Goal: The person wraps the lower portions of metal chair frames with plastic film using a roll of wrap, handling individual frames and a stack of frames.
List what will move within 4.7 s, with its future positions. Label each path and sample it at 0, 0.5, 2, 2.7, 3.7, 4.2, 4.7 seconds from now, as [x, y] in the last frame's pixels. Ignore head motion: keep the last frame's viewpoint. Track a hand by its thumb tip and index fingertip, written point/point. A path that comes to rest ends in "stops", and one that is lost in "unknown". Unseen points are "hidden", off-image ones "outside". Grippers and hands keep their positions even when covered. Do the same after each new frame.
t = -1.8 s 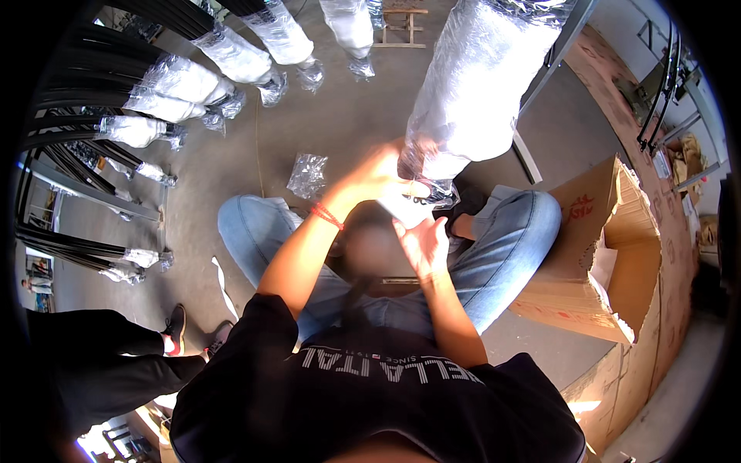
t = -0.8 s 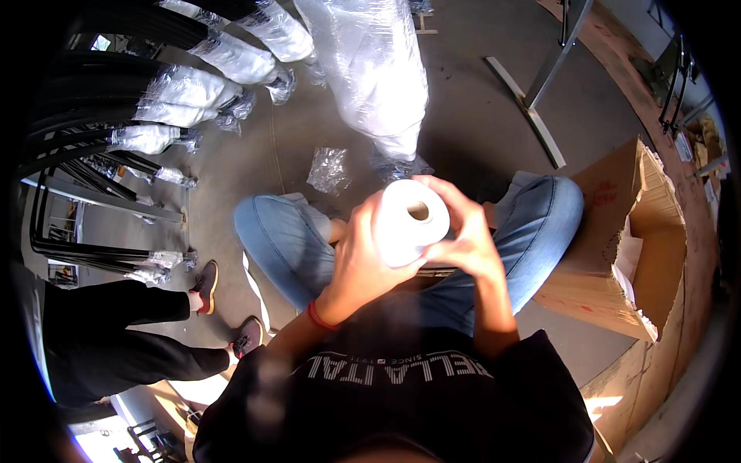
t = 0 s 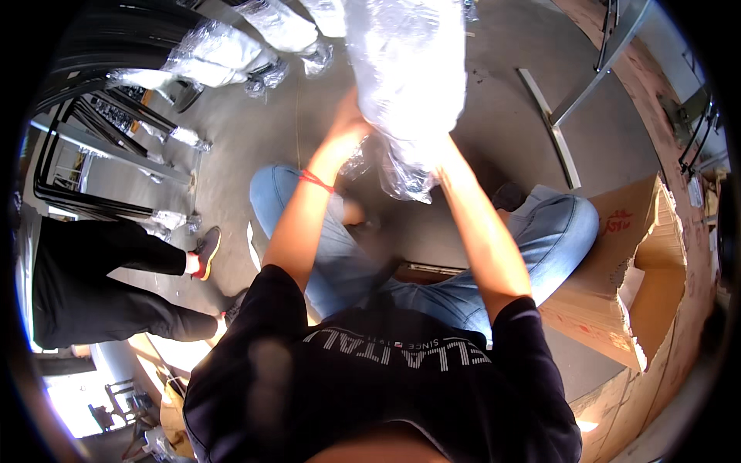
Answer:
roll of plastic film: [437, 169] [481, 139] [462, 198] [445, 220] [451, 223] [464, 247] [482, 259]
black chair frame bundle with white wrapped ends: [408, 75] [417, 69] [496, 58] [497, 61] [498, 61] [484, 56] [471, 33]
left hand: [392, 115]/[380, 80] [414, 148]/[423, 112] [480, 156]/[438, 113] [481, 168]/[441, 118] [486, 139]/[470, 94] [459, 151]/[446, 86] [490, 109]/[450, 77]
right hand: [395, 109]/[405, 80] [461, 147]/[495, 120] [475, 220]/[480, 171] [466, 253]/[456, 181] [453, 250]/[444, 198] [478, 269]/[462, 213] [490, 283]/[485, 228]

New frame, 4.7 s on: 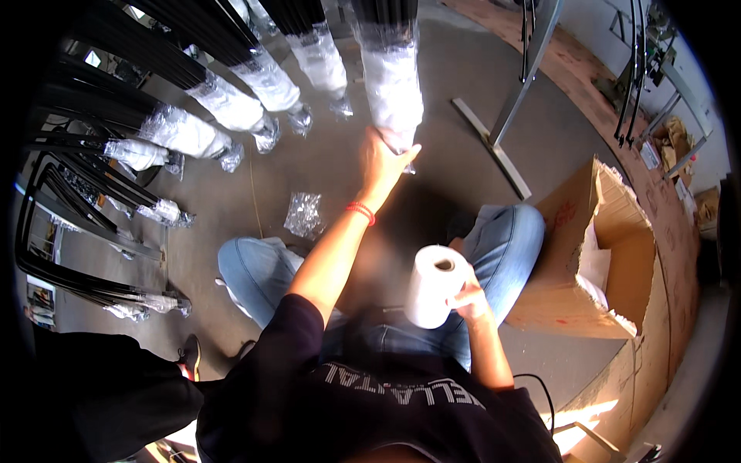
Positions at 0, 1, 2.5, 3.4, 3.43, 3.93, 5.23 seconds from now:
roll of plastic film: [437, 286] [462, 170] hidden hidden hidden hidden hidden
black chair frame bundle with white wrapped ends: [393, 81] [382, 24] stops
left hand: [419, 149]/[379, 128] [336, 147]/[349, 120] unknown
right hand: [449, 305]/[434, 258] [492, 181]/[450, 132] unknown

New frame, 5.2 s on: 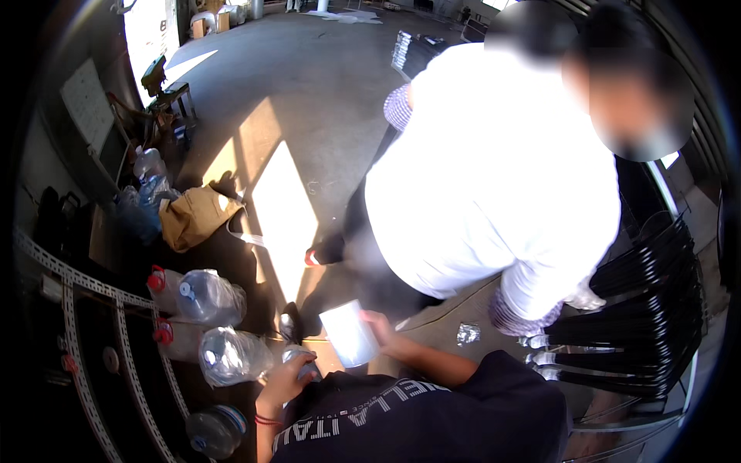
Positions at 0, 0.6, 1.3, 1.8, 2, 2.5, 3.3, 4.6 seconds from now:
roll of plastic film: [350, 333] [355, 190] [391, 122] [419, 128] [425, 139] [384, 136] [346, 51] [386, 57]
stack of black U-shaped chair frames: [467, 128] [467, 128] [467, 128] [439, 153] [428, 152] [398, 138] [365, 63] [392, 71]
left hand: [314, 374]/[312, 359] [267, 187]/[274, 179] [331, 103]/[338, 103] [430, 109]/[429, 116] [421, 115]/[418, 123] [383, 110]/[386, 123] [372, 40]/[373, 45] [372, 51]/[378, 56]
right hand: [361, 309]/[333, 319] [379, 181]/[353, 179] [402, 121]/[399, 122] [423, 125]/[429, 135] [428, 135]/[436, 144] [391, 132]/[399, 142] [341, 40]/[358, 54] [394, 52]/[394, 61]

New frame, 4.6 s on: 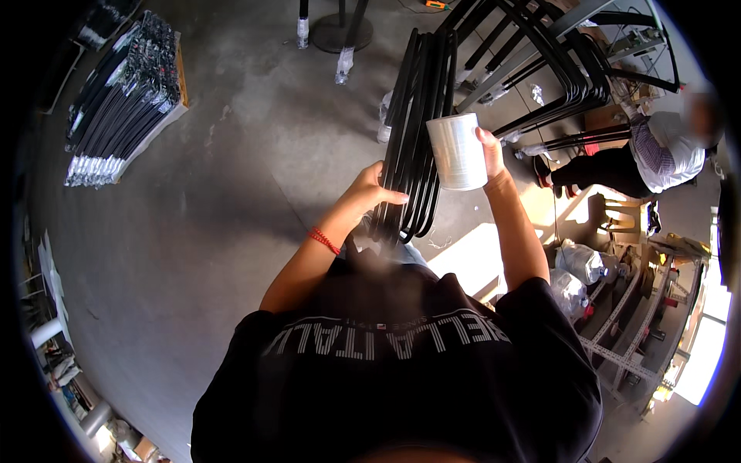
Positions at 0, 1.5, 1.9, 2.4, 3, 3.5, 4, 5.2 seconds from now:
roll of plastic film: [457, 152] [467, 227] [476, 230] [498, 184] [506, 78] [492, 34] [488, 42] hidden
stack of black U-shaped chair frames: [417, 133] [424, 157] [426, 156] [421, 145] [421, 145] [421, 145] [421, 145] [428, 126]
left hand: [404, 197]/[404, 175] [436, 122]/[430, 126] [429, 167]/[425, 152] [427, 137]/[428, 127] [464, 53]/[464, 51] [471, 10]/[472, 9] [467, 3]/[469, 6] [430, 66]/[435, 67]
right hand: [480, 129]/[444, 128] [497, 225]/[457, 201] [506, 226]/[461, 203] [533, 175]/[486, 154] [541, 80]/[494, 48] [529, 33]/[500, 23] [503, 37]/[493, 33] [450, 77]/[458, 60]

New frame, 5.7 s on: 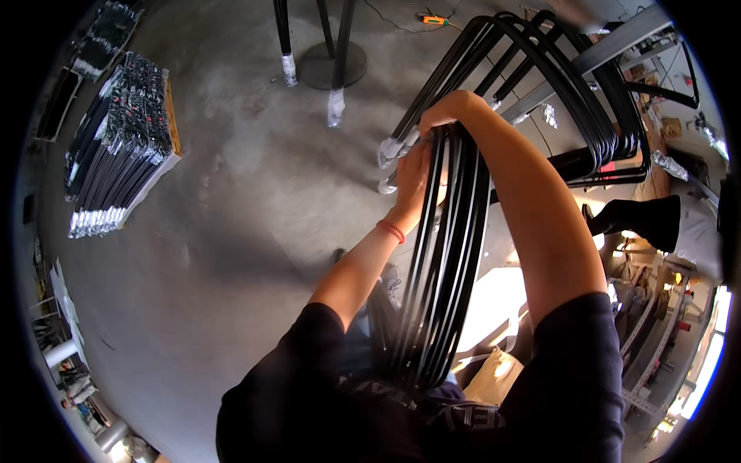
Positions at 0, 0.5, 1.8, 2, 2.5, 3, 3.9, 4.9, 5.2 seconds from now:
roll of plastic film: hidden [435, 157] [466, 98] [468, 100] [476, 94] [474, 199] [365, 192] [466, 67] [450, 221]
stack of black U-shaped chair frames: [446, 255] [451, 261] [422, 224] [422, 224] [422, 224] [418, 225] [399, 235] [396, 230] [391, 234]
left hand: [445, 171]/[439, 146] [447, 179]/[424, 157] [447, 118]/[459, 85] [447, 117]/[462, 87] [420, 150]/[479, 167] [425, 169]/[451, 176] [342, 169]/[372, 168] [448, 187]/[423, 179] [431, 167]/[422, 167]
right hand: [425, 131]/[443, 130] [439, 138]/[447, 133] [486, 128]/[508, 120] [460, 119]/[482, 84] [469, 106]/[485, 73] [463, 224]/[473, 172] [388, 208]/[384, 191] [470, 31]/[447, 46] [453, 175]/[433, 179]

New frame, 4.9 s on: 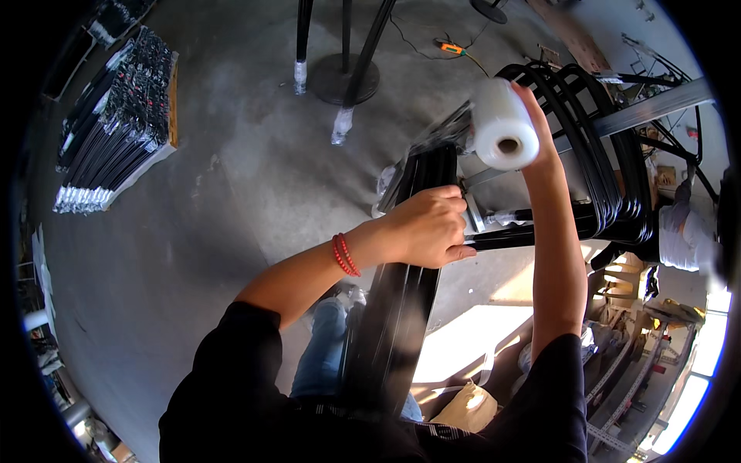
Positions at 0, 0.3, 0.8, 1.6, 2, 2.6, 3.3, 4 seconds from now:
roll of plastic film: [504, 124] [455, 275] [352, 255] [329, 206] [314, 202] [436, 190] [448, 216] [353, 242]
stack of black U-shaped chair frames: [403, 284] [400, 291] [391, 278] [391, 278] [372, 298] [354, 328] [385, 329] [385, 329]
left hand: [467, 253]/[442, 239] [457, 234]/[445, 229] [326, 242]/[354, 253] [320, 192]/[342, 195] [305, 190]/[322, 189] [465, 197]/[432, 177] [345, 265]/[342, 254] [340, 233]/[360, 241]
right hand: [517, 87]/[488, 96] [466, 230]/[443, 230] [376, 240]/[356, 240] [412, 142]/[446, 127] [361, 205]/[400, 150] [363, 282]/[401, 242] [473, 194]/[449, 186] [389, 231]/[370, 227]

